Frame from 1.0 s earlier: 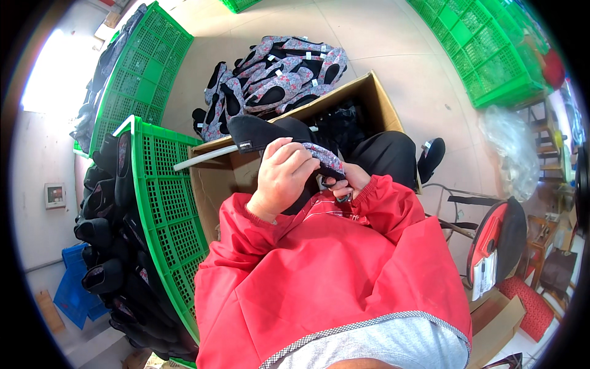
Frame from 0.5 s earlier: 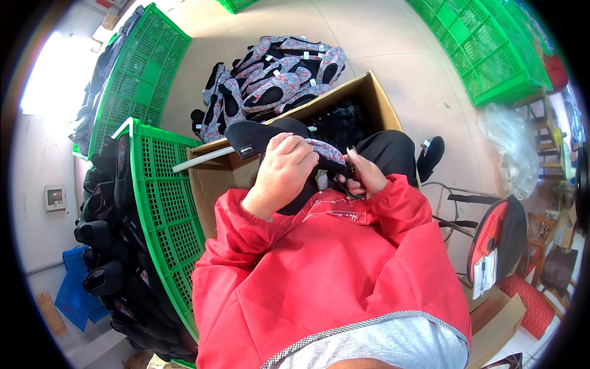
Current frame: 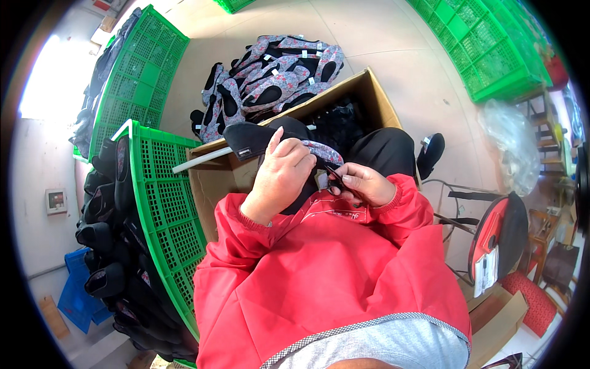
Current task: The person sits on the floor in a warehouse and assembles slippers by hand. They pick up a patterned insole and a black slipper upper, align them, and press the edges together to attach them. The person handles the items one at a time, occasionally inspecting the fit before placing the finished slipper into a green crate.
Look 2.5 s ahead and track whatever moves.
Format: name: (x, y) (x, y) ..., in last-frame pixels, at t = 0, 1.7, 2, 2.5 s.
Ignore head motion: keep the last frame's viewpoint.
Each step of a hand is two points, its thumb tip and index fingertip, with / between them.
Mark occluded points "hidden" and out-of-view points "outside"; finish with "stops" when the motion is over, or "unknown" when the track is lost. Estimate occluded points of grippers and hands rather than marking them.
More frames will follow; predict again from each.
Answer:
black and floral slipper: (286, 146) (286, 153) (292, 148) (347, 108)
small metal scissors: (337, 180) (353, 164) (352, 154) (400, 143)
left hand: (310, 166)/(312, 161) (309, 181)/(311, 177) (310, 192)/(311, 186) (332, 147)/(330, 127)
right hand: (345, 175)/(334, 179) (359, 151)/(347, 161) (341, 158)/(335, 154) (379, 144)/(388, 123)

